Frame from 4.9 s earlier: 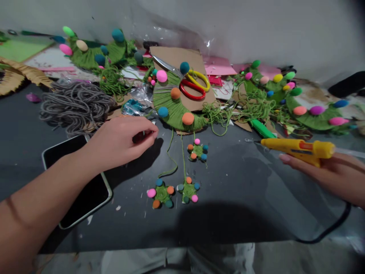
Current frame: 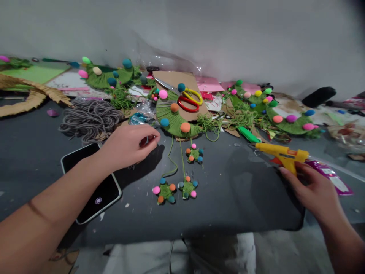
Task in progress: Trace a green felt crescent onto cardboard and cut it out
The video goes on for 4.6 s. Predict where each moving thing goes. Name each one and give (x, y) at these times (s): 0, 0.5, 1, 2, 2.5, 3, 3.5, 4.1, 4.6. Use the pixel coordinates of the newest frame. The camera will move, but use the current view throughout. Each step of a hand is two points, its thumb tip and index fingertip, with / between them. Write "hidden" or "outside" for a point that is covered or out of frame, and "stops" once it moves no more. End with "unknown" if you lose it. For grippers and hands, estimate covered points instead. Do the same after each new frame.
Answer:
right hand: (280, 171)/(284, 166) (282, 163)/(280, 165) (204, 132)/(201, 124) (186, 129)/(184, 129) (188, 128)/(192, 119) (207, 128)/(207, 120) (210, 127)/(207, 118) (186, 131)/(181, 130) (188, 131)/(185, 134)

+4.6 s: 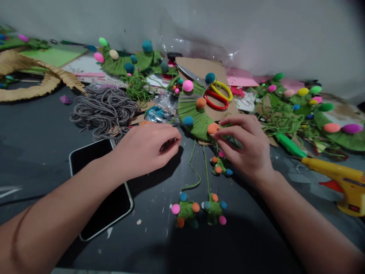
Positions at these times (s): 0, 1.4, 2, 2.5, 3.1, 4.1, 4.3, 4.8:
right hand: (218, 134)/(215, 138) (226, 141)/(211, 134) (222, 131)/(217, 123) (213, 129)/(213, 126) (213, 128)/(214, 126) (211, 128)/(215, 127) (212, 129)/(215, 128) (221, 128)/(221, 126)

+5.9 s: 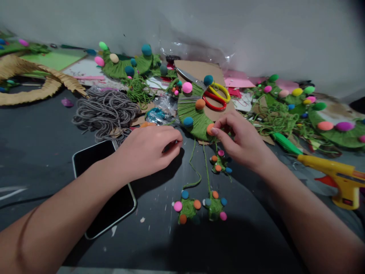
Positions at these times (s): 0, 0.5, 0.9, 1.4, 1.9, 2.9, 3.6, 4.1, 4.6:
right hand: (214, 129)/(217, 133) (230, 113)/(235, 129) (258, 110)/(261, 119) (231, 116)/(226, 118) (212, 83)/(219, 99) (230, 76)/(228, 84) (205, 94)/(205, 102) (214, 89)/(215, 87) (228, 77)/(223, 76)

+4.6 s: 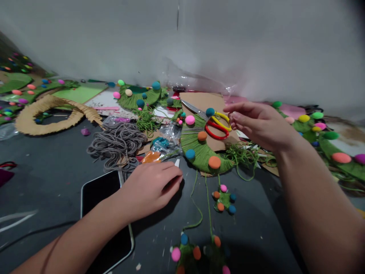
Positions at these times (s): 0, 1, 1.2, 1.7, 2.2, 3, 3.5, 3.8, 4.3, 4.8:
right hand: (228, 117)/(224, 113) (217, 124)/(216, 124) (206, 132)/(208, 137) (207, 134)/(208, 140) (208, 137)/(206, 141) (209, 135)/(209, 140) (209, 135)/(211, 140) (213, 133)/(214, 136) (239, 114)/(250, 123) (240, 114)/(241, 116)

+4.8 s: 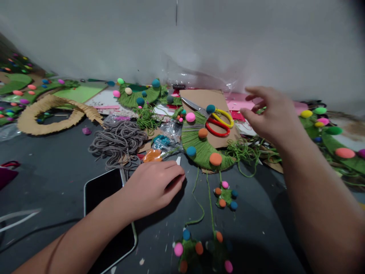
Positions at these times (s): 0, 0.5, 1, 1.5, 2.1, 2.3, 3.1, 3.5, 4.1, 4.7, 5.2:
green yarn crescent ornament with pom-poms and dangling stars: (200, 147) (200, 147) (200, 147) (199, 149) (192, 154) (182, 158) hidden hidden hidden hidden hidden
left hand: (182, 178)/(180, 182) (181, 176)/(180, 180) (180, 175)/(178, 179) (179, 176)/(178, 178) (174, 160)/(175, 161) (169, 151)/(166, 140) (170, 155)/(167, 135) (160, 163)/(171, 131) (129, 133)/(152, 126) unknown
right hand: (241, 110)/(242, 112) (226, 117)/(224, 113) (217, 111)/(212, 109) (224, 106)/(222, 106) (215, 85)/(218, 83) (214, 72)/(213, 69) unknown

